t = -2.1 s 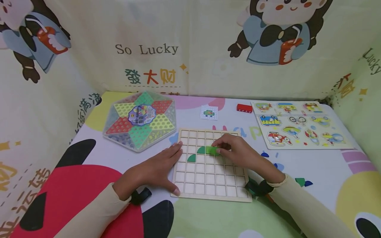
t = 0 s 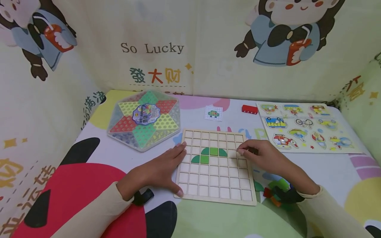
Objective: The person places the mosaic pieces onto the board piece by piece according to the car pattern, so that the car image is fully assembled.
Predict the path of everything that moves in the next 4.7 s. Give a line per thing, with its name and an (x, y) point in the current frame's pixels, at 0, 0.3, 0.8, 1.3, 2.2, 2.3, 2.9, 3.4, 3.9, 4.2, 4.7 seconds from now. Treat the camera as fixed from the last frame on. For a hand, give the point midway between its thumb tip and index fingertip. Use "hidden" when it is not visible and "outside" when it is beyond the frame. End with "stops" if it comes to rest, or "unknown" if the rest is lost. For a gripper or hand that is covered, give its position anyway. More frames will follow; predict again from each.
orange square tile: (276, 201) (276, 201) (276, 201) (277, 200) (277, 198) (278, 197) (278, 195) (277, 183) (257, 173) (247, 168) (226, 161)
right hand: (238, 154) (249, 161) (272, 187) (279, 204) (277, 203) (277, 203) (277, 199) (278, 183) (259, 173) (250, 169) (228, 162)

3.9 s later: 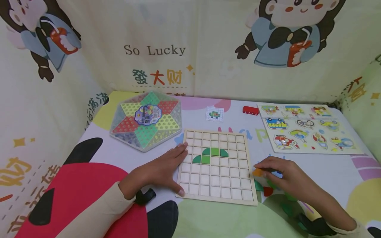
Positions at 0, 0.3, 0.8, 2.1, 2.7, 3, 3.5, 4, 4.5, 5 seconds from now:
orange square tile: (258, 173) (248, 167) (227, 161) (215, 160) stops
red quarter-circle tile: (268, 191) (268, 191) (268, 191) (268, 191) (268, 191) (268, 191) (268, 191) (268, 191) (268, 191) (265, 184)
right hand: (260, 173) (251, 169) (229, 161) (216, 160) (217, 160) (221, 159) (241, 169) (259, 187) (273, 193) (267, 187)

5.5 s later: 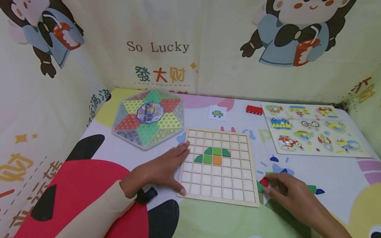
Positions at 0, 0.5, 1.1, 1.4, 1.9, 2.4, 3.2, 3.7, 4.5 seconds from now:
red quarter-circle tile: (264, 182) (265, 183) (264, 176) (258, 171) (241, 164) (228, 160) stops
right hand: (267, 186) (267, 185) (265, 178) (258, 172) (240, 165) (227, 161) (224, 161) (226, 160) (233, 157)

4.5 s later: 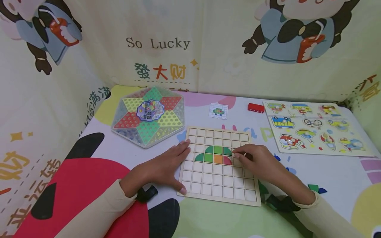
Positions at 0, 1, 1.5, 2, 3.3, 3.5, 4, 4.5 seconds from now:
dark green quarter-circle tile: (263, 188) (263, 188) (262, 187) (263, 187) (262, 178) (257, 173) (244, 161) (236, 160)
right hand: (234, 157) (261, 181) (261, 187) (261, 191) (260, 180) (257, 175) (244, 160) (237, 160)

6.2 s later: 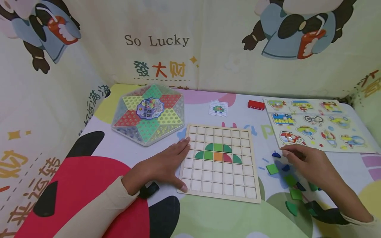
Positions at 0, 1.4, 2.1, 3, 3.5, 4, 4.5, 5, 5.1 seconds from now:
dark green quarter-circle tile: (313, 186) (313, 186) (305, 180) (259, 157) (230, 158) (205, 159) (198, 162) stops
right hand: (285, 153) (317, 191) (311, 183) (261, 160) (232, 160) (207, 160) (198, 164) stops

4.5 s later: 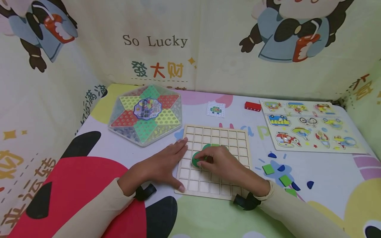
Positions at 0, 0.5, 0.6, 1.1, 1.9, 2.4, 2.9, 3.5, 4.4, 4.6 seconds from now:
right hand: (195, 164) (195, 162) (195, 163) (192, 164) (197, 160) (215, 155) (239, 155) (263, 160) (270, 172) (271, 172)

